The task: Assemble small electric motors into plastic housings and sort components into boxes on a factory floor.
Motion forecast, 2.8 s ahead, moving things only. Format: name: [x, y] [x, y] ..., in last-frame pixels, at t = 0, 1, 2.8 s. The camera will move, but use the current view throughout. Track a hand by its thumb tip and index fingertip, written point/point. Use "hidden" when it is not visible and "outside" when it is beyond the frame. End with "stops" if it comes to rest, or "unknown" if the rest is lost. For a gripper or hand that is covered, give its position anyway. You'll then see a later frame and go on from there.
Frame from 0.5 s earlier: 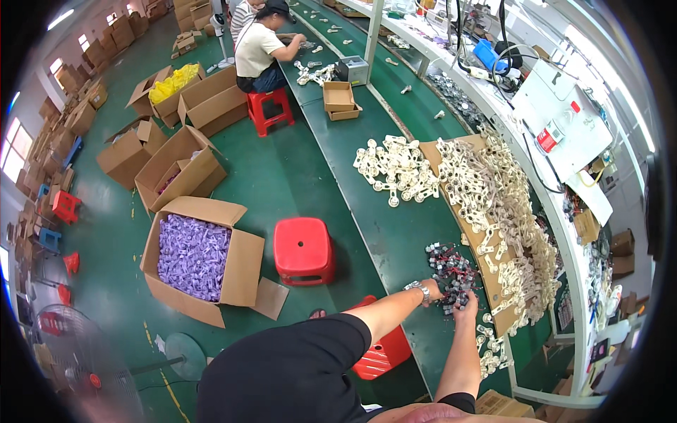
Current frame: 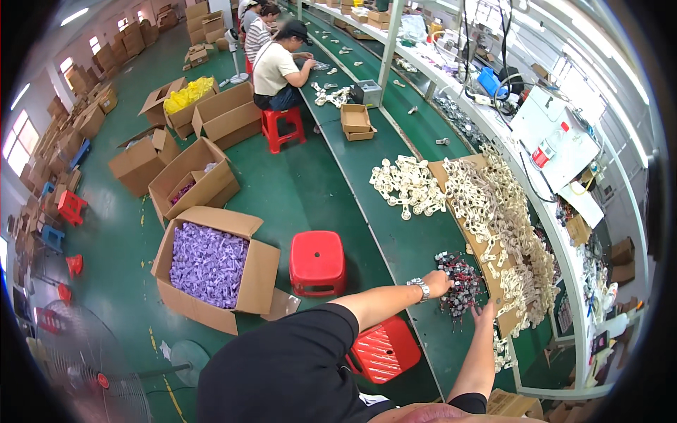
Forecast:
left hand: [452, 282]/[442, 287] [340, 267]/[350, 283] [257, 298]/[258, 294]
right hand: [488, 296]/[486, 297] [345, 269]/[353, 258] [373, 298]/[374, 302]

